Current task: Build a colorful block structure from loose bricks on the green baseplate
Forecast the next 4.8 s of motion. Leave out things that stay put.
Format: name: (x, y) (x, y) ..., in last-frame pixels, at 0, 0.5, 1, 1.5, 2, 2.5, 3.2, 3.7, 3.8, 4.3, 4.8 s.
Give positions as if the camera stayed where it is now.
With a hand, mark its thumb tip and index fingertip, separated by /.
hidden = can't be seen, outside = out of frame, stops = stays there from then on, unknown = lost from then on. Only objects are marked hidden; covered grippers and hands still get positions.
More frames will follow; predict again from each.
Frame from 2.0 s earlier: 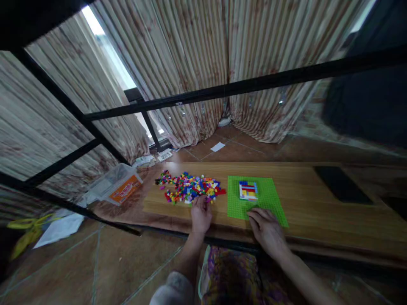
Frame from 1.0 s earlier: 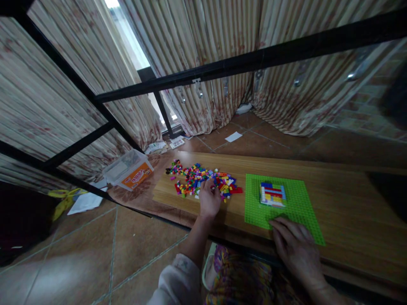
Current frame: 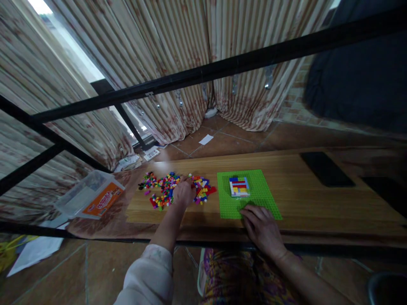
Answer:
left hand: (193, 188)/(193, 187) (184, 194)/(184, 192) (182, 194)/(186, 188) (200, 185)/(205, 182) (204, 184)/(207, 185) (242, 216)/(241, 218) (229, 206)/(230, 208) (226, 211)/(228, 213) (227, 211)/(229, 213) (227, 211)/(229, 213) (209, 215)/(212, 217)
right hand: (245, 219)/(240, 213) (246, 220)/(241, 214) (246, 221)/(242, 214) (246, 220)/(241, 214) (245, 220)/(240, 213) (245, 222)/(239, 214) (244, 188)/(242, 188) (241, 188)/(241, 188) (241, 188)/(241, 188) (241, 188)/(240, 190) (241, 202)/(238, 200)

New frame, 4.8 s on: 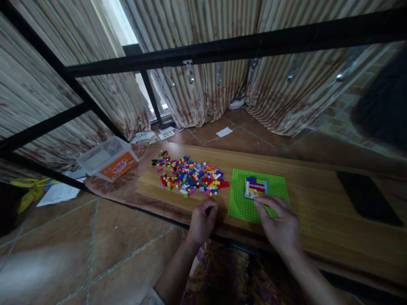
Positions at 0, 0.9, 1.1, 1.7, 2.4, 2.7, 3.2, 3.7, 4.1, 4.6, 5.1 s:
left hand: (217, 208)/(219, 209) (204, 197)/(207, 197) stops
right hand: (257, 204)/(253, 202) (214, 195)/(213, 198) (220, 200)/(218, 202) (225, 210)/(224, 211) (225, 210)/(222, 210) (225, 209)/(221, 210) (265, 193)/(263, 192) (259, 190)/(258, 189) (263, 193)/(260, 192) (261, 195)/(256, 193) (265, 197)/(262, 194)

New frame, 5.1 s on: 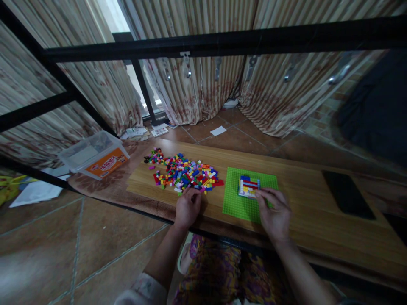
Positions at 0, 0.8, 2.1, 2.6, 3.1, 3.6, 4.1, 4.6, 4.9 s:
right hand: (259, 195)/(255, 192) (211, 197)/(207, 194) (204, 187)/(204, 191) (233, 204)/(229, 202) (255, 192)/(252, 191) (251, 194)/(250, 194) (252, 193)/(251, 193) (257, 197)/(253, 191) (254, 199)/(251, 193)

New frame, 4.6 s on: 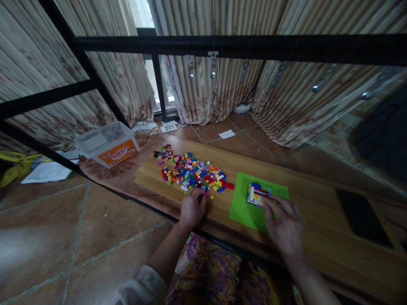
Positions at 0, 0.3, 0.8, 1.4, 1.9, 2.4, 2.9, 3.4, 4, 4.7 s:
right hand: (266, 206)/(263, 199) (262, 208)/(259, 201) (263, 204)/(259, 200) (264, 208)/(259, 200) (219, 206)/(215, 200) (214, 201)/(212, 205) (219, 203)/(216, 205) (213, 186)/(209, 185) (206, 181)/(203, 182) (206, 183)/(202, 186)

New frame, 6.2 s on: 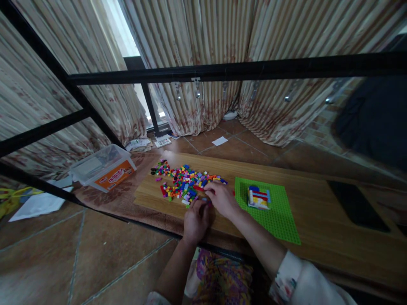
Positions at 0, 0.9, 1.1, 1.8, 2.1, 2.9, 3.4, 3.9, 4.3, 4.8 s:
small pink brick: hidden hidden hidden (231, 223) (261, 215) (261, 203) (267, 202) hidden hidden hidden
small red brick: hidden hidden hidden (236, 230) (232, 227) outside outside (270, 304) (267, 302) (264, 299)
small black brick: hidden (222, 213) (224, 215) (227, 218) (228, 223) hidden hidden hidden hidden hidden
left hand: (207, 207)/(208, 205) (226, 217)/(225, 215) (225, 217)/(226, 217) (231, 219)/(228, 219) (231, 221)/(227, 222) (274, 294)/(270, 296) (279, 296)/(274, 302) (278, 296)/(274, 302) (277, 297)/(275, 304) (263, 295)/(263, 287)
right hand: (207, 192)/(204, 192) (225, 216)/(221, 214) (227, 216)/(224, 215) (241, 219)/(238, 217) (260, 216)/(258, 212) (263, 204)/(260, 203) (270, 203)/(267, 200) (262, 198)/(268, 190) (261, 198)/(268, 191) (271, 197)/(276, 191)

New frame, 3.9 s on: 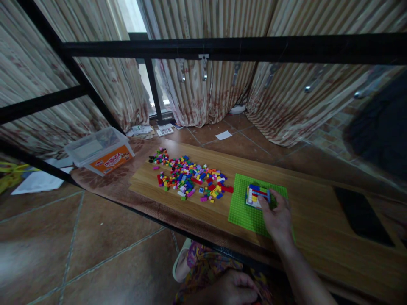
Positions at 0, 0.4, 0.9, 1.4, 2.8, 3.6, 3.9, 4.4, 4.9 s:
left hand: (265, 296)/(260, 301) (264, 298)/(260, 303) (250, 294)/(251, 285) (253, 256)/(249, 244) (201, 193)/(202, 191) stops
right hand: (261, 197)/(269, 190) (260, 197)/(268, 191) (271, 198)/(276, 192) (251, 252)/(244, 240) (282, 220)/(275, 212) (280, 204)/(275, 203) (267, 197)/(263, 197) (266, 198)/(262, 198) (264, 198)/(265, 197)

